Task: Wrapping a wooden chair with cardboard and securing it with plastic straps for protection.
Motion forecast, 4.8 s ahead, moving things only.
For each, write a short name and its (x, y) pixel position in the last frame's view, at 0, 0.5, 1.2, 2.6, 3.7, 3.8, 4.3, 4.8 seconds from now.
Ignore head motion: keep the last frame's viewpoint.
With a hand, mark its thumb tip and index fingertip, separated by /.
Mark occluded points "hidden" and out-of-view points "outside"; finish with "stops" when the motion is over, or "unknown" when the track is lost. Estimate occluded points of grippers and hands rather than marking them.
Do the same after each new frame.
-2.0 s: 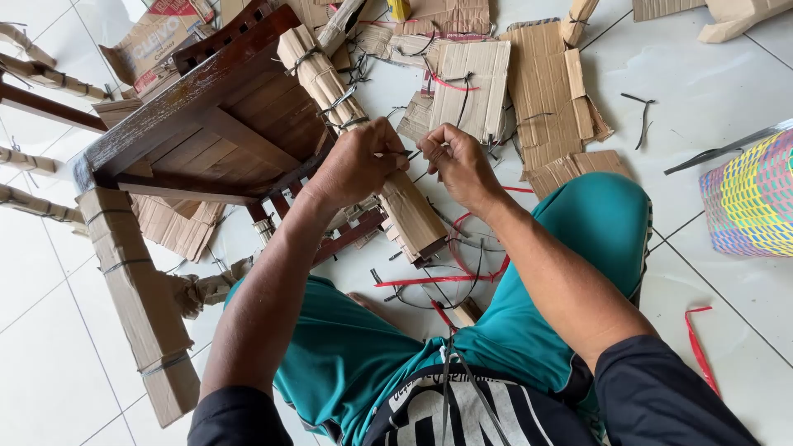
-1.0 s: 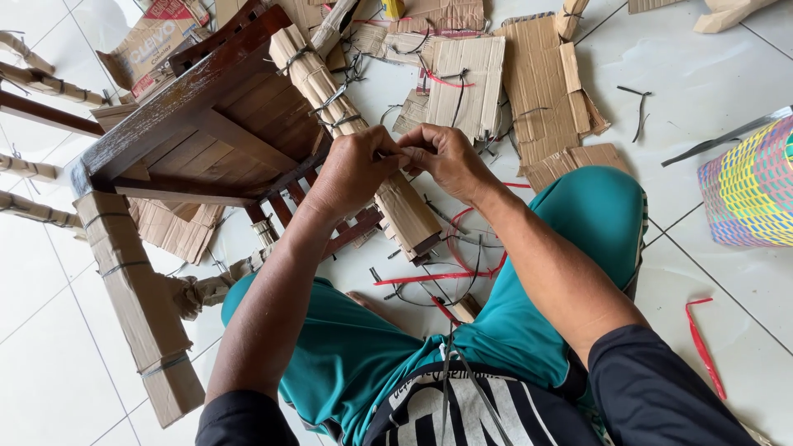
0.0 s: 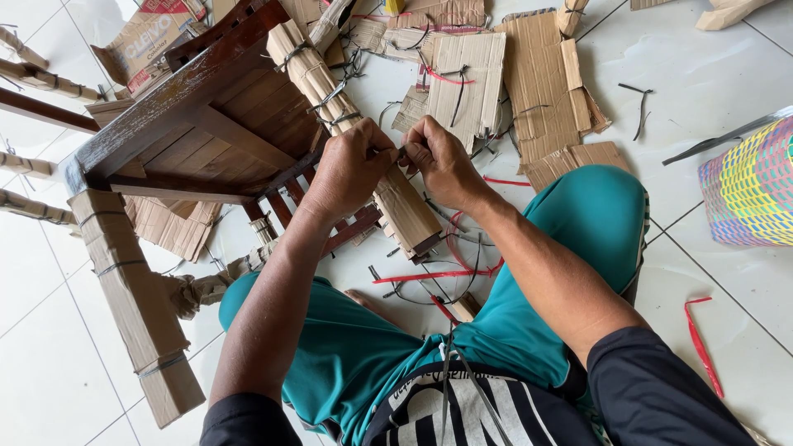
left hand: (386, 154)/(390, 148) (387, 148)/(381, 130) (384, 165)/(375, 107) (390, 161)/(390, 161) (389, 165)/(383, 159) (390, 168)/(385, 160) (379, 152)/(377, 161) (391, 161)/(389, 170)
right hand: (407, 140)/(409, 151) (399, 151)/(402, 141) (398, 159)/(396, 160) (396, 149)/(391, 159) (395, 153)/(395, 149) (398, 148)/(396, 148) (403, 130)/(402, 141) (402, 137)/(401, 150)

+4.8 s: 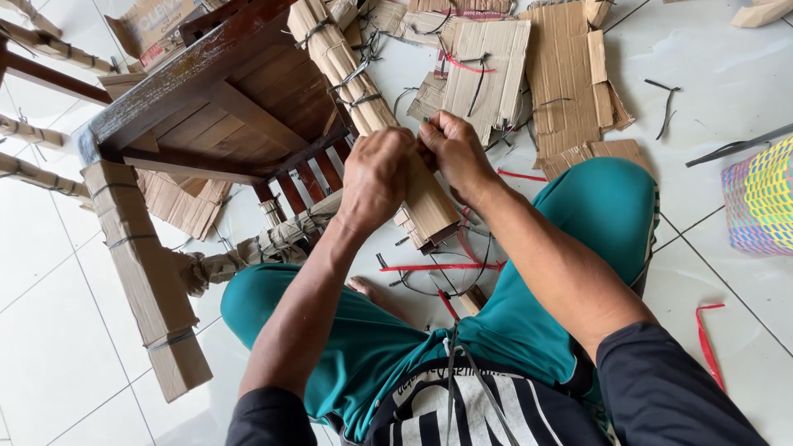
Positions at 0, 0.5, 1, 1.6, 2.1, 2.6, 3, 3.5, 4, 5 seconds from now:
left hand: (411, 147)/(409, 156) (421, 131)/(411, 133) (414, 134)/(405, 118) (417, 147)/(419, 139) (407, 142)/(411, 137) (410, 133)/(396, 111) (406, 145)/(395, 110) (410, 152)/(402, 114) (407, 152)/(404, 136) (412, 157)/(412, 154)
right hand: (423, 123)/(421, 137) (430, 124)/(430, 132) (431, 132)/(436, 134) (419, 134)/(422, 137) (417, 130)/(419, 128) (415, 144)/(411, 128) (421, 139)/(415, 144) (425, 137)/(414, 139) (417, 139)/(417, 149) (417, 133)/(421, 147)

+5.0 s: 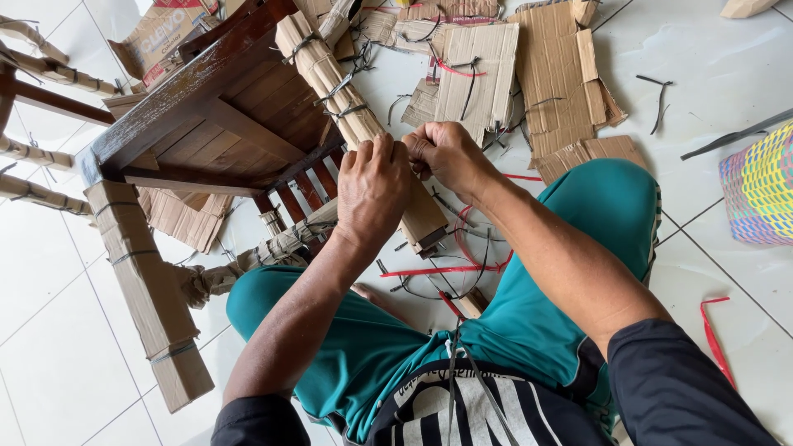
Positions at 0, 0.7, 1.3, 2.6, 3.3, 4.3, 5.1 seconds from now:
short grey plastic strap: (406, 150) (382, 157) stops
long grey plastic strap: hidden hidden (540, 222) (442, 161) (441, 239) (443, 201) (422, 189)
left hand: (397, 163)/(396, 160) (376, 195)/(395, 179) (387, 189)/(417, 176) (390, 201)/(422, 193) (392, 207)/(425, 200) (414, 215)/(408, 225) (441, 211)/(437, 211)
right hand: (401, 139)/(406, 153) (424, 132)/(420, 139) (487, 236)/(487, 226) (444, 165)/(442, 185) (413, 182)/(408, 200) (449, 187)/(465, 210) (379, 150)/(390, 160)

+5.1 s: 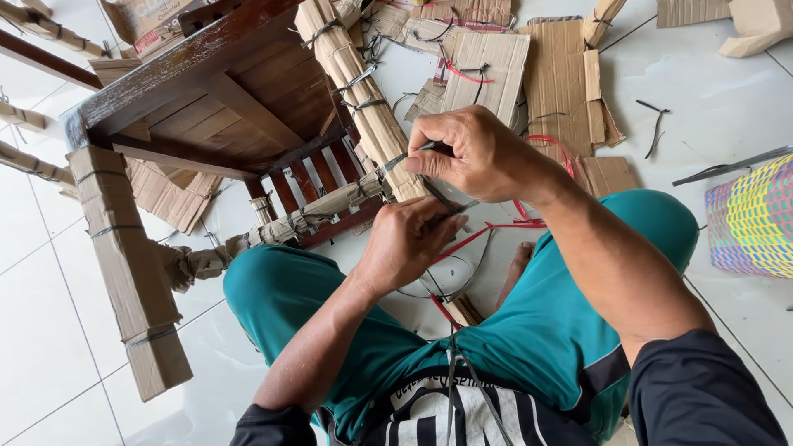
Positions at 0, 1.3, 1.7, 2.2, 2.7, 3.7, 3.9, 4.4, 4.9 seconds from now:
long grey plastic strap: (444, 198) (434, 199) (437, 209) (434, 204) (416, 229) (399, 230) (404, 235) (451, 198) (456, 211)
left hand: (459, 222)/(453, 221) (436, 214)/(432, 215) (435, 228)/(437, 229) (429, 220)/(429, 219) (414, 229)/(408, 235) (419, 219)/(420, 232) (424, 223)/(422, 234) (448, 205)/(443, 207) (451, 217)/(454, 215)
right hand: (407, 155)/(416, 166) (441, 187)/(421, 185) (437, 201)/(429, 205) (443, 197)/(442, 204) (466, 206)/(472, 222) (451, 200)/(455, 220) (459, 199)/(462, 214) (464, 209)/(473, 224) (458, 210)/(463, 224)

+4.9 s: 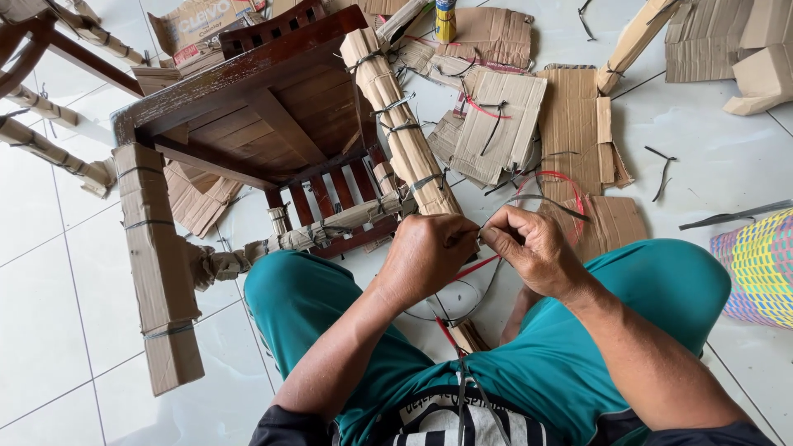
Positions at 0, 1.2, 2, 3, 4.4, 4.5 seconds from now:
long grey plastic strap: (480, 232) (485, 234) (471, 234) (459, 236) (464, 240) (471, 239)
left hand: (475, 237)/(476, 235) (461, 230)/(463, 232) (471, 227)/(469, 229) (449, 220)/(440, 201) (450, 242)/(452, 253) (456, 246)/(457, 260)
right hand: (482, 231)/(485, 244) (498, 237)/(504, 242) (476, 237)/(467, 208) (459, 233)/(453, 217) (474, 224)/(483, 229) (472, 228)/(482, 231)

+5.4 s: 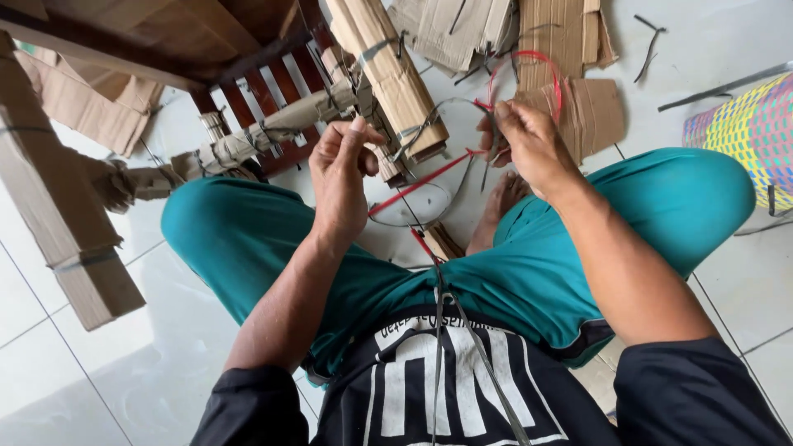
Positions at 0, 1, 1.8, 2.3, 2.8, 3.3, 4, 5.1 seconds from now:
wooden chair with cardboard-wrapped legs: (204, 56) (204, 56) (204, 56) (204, 56) (204, 56) (204, 56) (183, 55) (206, 80)
long grey plastic strap: (421, 126) (426, 110) (422, 76) (435, 72) (417, 122) stops
red utility knife: (426, 248) (453, 191) (553, 141) (476, 144) (548, 106) (466, 177) (433, 242) (396, 278)
grey plastic strap offcut: hidden hidden hidden hidden (502, 55) (464, 99) hidden hidden
left hand: (358, 116)/(379, 139) (438, 114)/(425, 80) (438, 57)/(420, 58) (468, 57)/(441, 71) (468, 65)/(454, 72) (420, 137)/(415, 144) (105, 221)/(37, 234) (96, 219)/(45, 227)
right hand: (499, 105)/(482, 129) (450, 197)/(455, 203) (550, 156)/(520, 128) (464, 154)/(467, 114) (530, 110)/(542, 89) (467, 183)/(469, 171) (445, 233)/(430, 240) outside/(385, 11)

